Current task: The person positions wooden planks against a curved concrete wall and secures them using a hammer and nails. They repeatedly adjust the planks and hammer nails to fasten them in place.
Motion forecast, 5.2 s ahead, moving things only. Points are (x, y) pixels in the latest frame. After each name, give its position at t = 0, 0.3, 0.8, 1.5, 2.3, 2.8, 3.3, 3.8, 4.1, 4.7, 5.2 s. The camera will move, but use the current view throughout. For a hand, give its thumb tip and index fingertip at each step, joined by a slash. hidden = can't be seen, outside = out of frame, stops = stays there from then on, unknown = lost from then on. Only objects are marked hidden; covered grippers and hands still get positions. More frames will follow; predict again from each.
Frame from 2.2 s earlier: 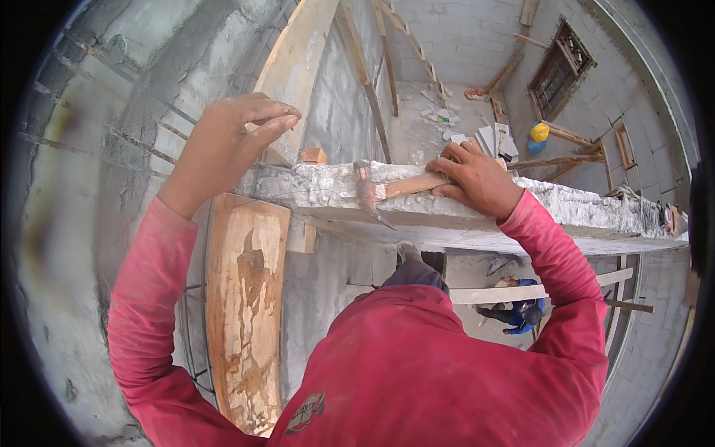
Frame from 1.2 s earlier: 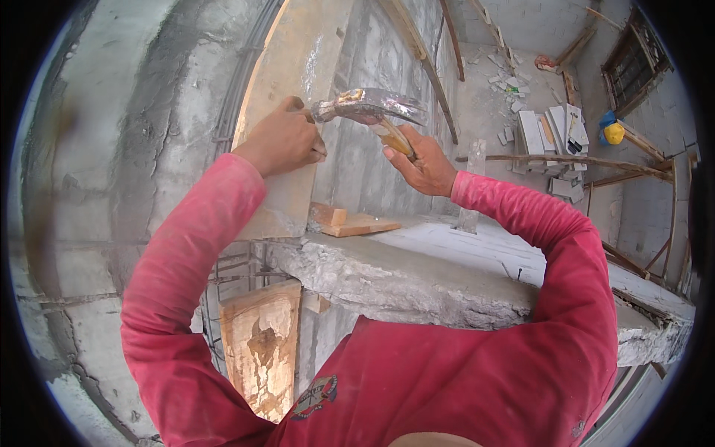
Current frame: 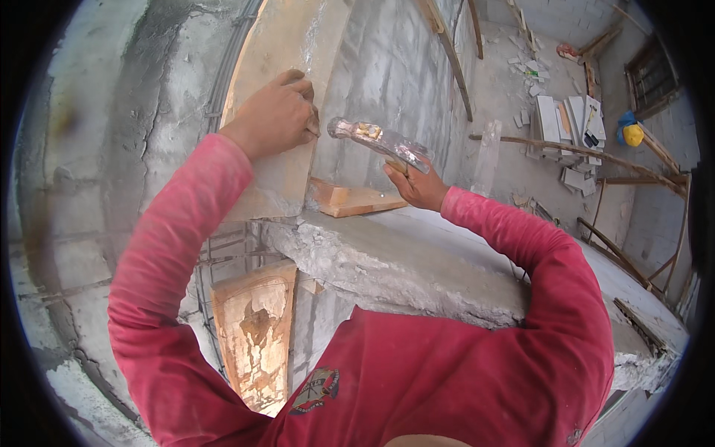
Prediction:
claw hammer with wooden handle: (389, 150) (387, 150) (373, 147) (390, 148) (406, 155) (358, 137) (427, 150) (351, 130) (356, 140) (429, 147) (363, 127)
left hand: (305, 134)/(306, 128) (288, 108)/(312, 65) (260, 163)/(238, 137) (257, 161)/(232, 137) (255, 163)/(233, 135) (254, 165)/(230, 141) (258, 163)/(234, 138) (252, 163)/(226, 135) (256, 161)/(229, 133) (256, 158)/(231, 132) (256, 167)/(228, 138)
right hand: (382, 173)/(382, 150) (384, 172)/(383, 148) (379, 166)/(376, 148) (380, 172)/(374, 152) (383, 167)/(384, 157) (370, 167)/(373, 160) (378, 160)/(377, 146) (370, 157)/(373, 151) (371, 169)/(376, 162) (376, 164)/(377, 152) (376, 150)/(379, 140)

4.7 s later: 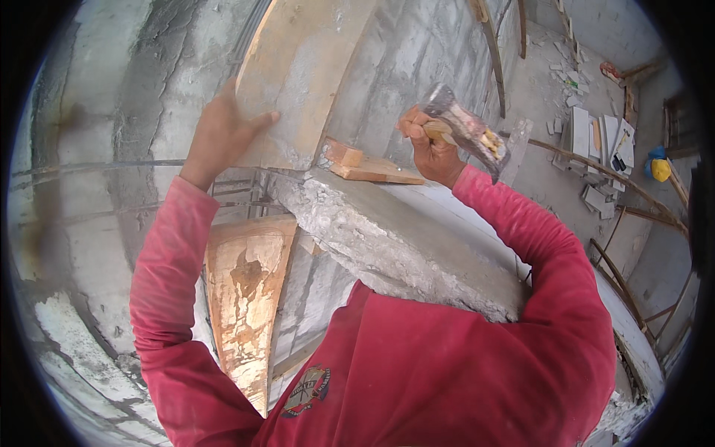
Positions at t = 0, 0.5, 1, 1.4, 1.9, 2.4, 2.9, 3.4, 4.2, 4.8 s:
claw hammer with wooden handle: (452, 131) (389, 100) (430, 119) (434, 89) (403, 107) (403, 252) (434, 263) (397, 291) (447, 279) (447, 279)
left hand: (272, 112)/(252, 84) (271, 121)/(248, 90) (275, 112)/(253, 84) (274, 127)/(248, 96) (270, 143)/(243, 100) (275, 148)/(255, 108) (247, 168)/(235, 127) (303, 253)/(315, 207) (349, 165)/(353, 142) (456, 165)/(437, 137)
right hand: (394, 136)/(397, 125) (396, 122)/(402, 114) (395, 132)/(394, 117) (405, 109)/(409, 111) (426, 116)/(409, 93) (425, 274)/(421, 242) (452, 287)/(457, 261) (426, 290)/(445, 273) (486, 314)/(488, 309) (527, 306)/(516, 320)

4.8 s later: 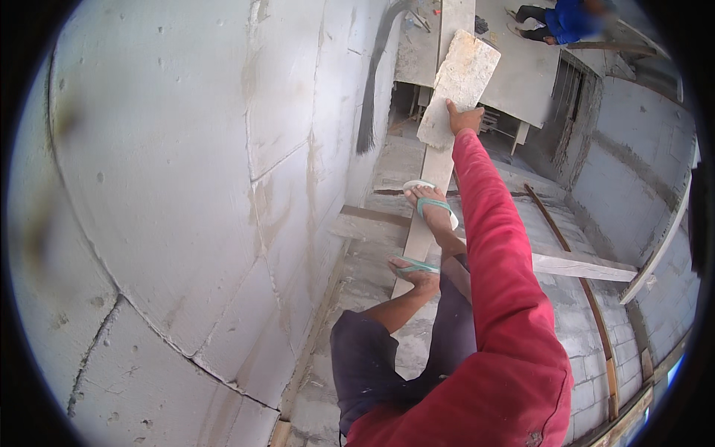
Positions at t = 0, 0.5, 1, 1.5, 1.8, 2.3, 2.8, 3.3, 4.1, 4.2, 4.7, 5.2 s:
short cement-stained wooden board: (458, 89) (519, 93) hidden hidden hidden outside outside outside outside outside outside outside
left hand: (179, 442)/(183, 431) outside/(187, 444) outside outside outside outside outside outside outside outside outside outside
right hand: (446, 103)/(480, 110) (506, 90)/(516, 89) unknown

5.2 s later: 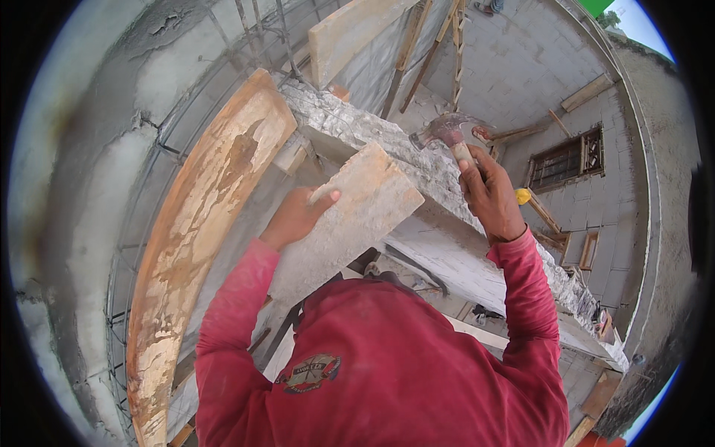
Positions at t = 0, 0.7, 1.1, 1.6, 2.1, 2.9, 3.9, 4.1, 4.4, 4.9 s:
claw hammer with wooden handle: (460, 150) (468, 129) (478, 124) (454, 143) (465, 187) (473, 134) (485, 162) (534, 175) (505, 142) (484, 152)
short cement-stained wooden board: (342, 221) (345, 217) (345, 218) (335, 208) (360, 165) (422, 134) (426, 120) (406, 89) (420, 116) (394, 175)
left hand: (340, 191)/(335, 196) (341, 189)/(336, 195) (341, 189)/(336, 194) (328, 171)/(331, 188) (337, 122)/(349, 129) (439, 86)/(410, 85) (427, 71)/(417, 81) (391, 39)/(418, 56) (428, 88)/(450, 100) (403, 146)/(415, 155)
right hand: (466, 156)/(460, 149) (470, 140)/(464, 125) (461, 149)/(462, 133) (452, 160)/(454, 142) (451, 201)/(466, 174) (476, 150)/(480, 129) (474, 177)/(484, 153) (521, 186)/(536, 164) (500, 159)/(512, 129) (473, 172)/(487, 112)

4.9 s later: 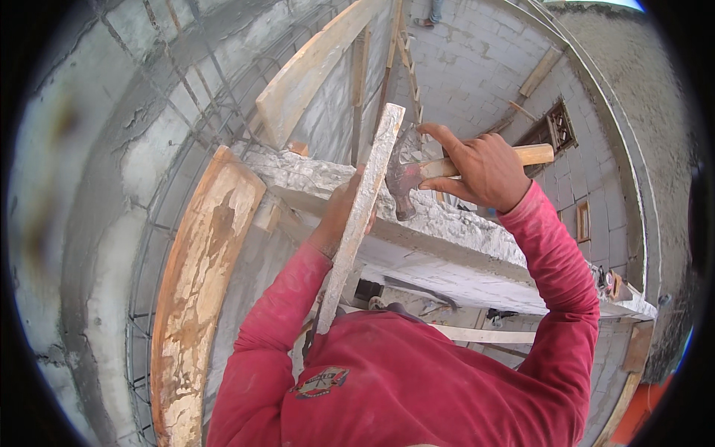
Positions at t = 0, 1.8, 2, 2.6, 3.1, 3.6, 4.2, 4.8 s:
claw hammer with wooden handle: (431, 170) (398, 206) (386, 203) (386, 197) (390, 186) (429, 177) (369, 173) (452, 208)
short cement-stained wooden board: (360, 212) (319, 246) (324, 243) (327, 234) (313, 226) (282, 158) (235, 147) (250, 146)
left hand: (361, 184)/(375, 189) (321, 249)/(331, 255) (322, 247)/(335, 254) (319, 241)/(335, 250) (305, 230)/(327, 241) (275, 177)/(313, 176) (261, 151)/(296, 139) (275, 151)/(298, 121)
right hand: (425, 191)/(425, 133) (381, 218)/(397, 200) (374, 216)/(392, 198) (374, 214)/(393, 195) (380, 199)/(396, 182) (413, 189)/(430, 179) (374, 183)/(375, 174) (441, 216)/(448, 211)

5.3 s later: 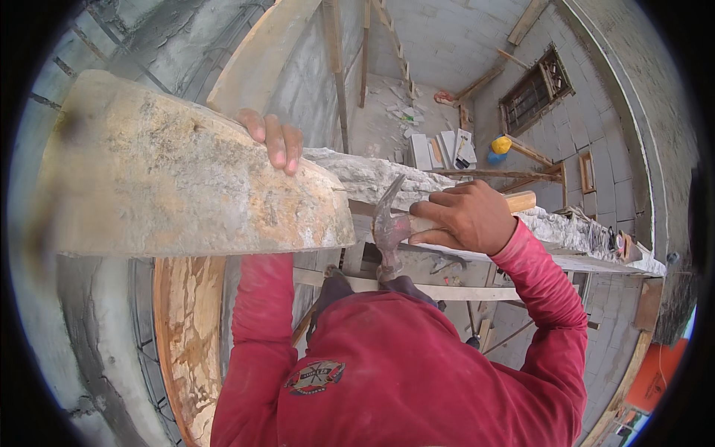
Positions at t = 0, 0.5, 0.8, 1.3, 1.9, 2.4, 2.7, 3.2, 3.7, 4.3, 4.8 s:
claw hammer with wooden handle: (419, 225) (389, 246) (398, 209) (396, 179) (409, 158) (415, 164) (411, 167) (389, 148) (390, 164) (371, 164) (404, 188)
short cement-stained wooden board: (195, 184) (172, 261) (246, 286) (306, 253) (315, 232) (310, 232) (314, 231) (313, 220) (305, 232) (305, 229) (287, 228)
left hand: (230, 158)/(259, 136) (220, 188)/(267, 184) (219, 190)/(277, 150) (261, 229)/(303, 174) (286, 245)/(334, 249) (283, 244)/(333, 246) (285, 245)/(337, 249) (289, 238)/(341, 241) (289, 248)/(330, 243) (293, 247)/(332, 237) (279, 249)/(315, 252)
right hand: (416, 240)/(421, 210) (389, 270)/(384, 235) (393, 235)/(385, 195) (398, 201)/(390, 160) (402, 184)/(398, 144) (410, 185)/(405, 148) (406, 195)/(399, 154) (382, 174)/(392, 139) (374, 175)/(388, 145) (362, 174)/(380, 153) (395, 198)/(403, 186)

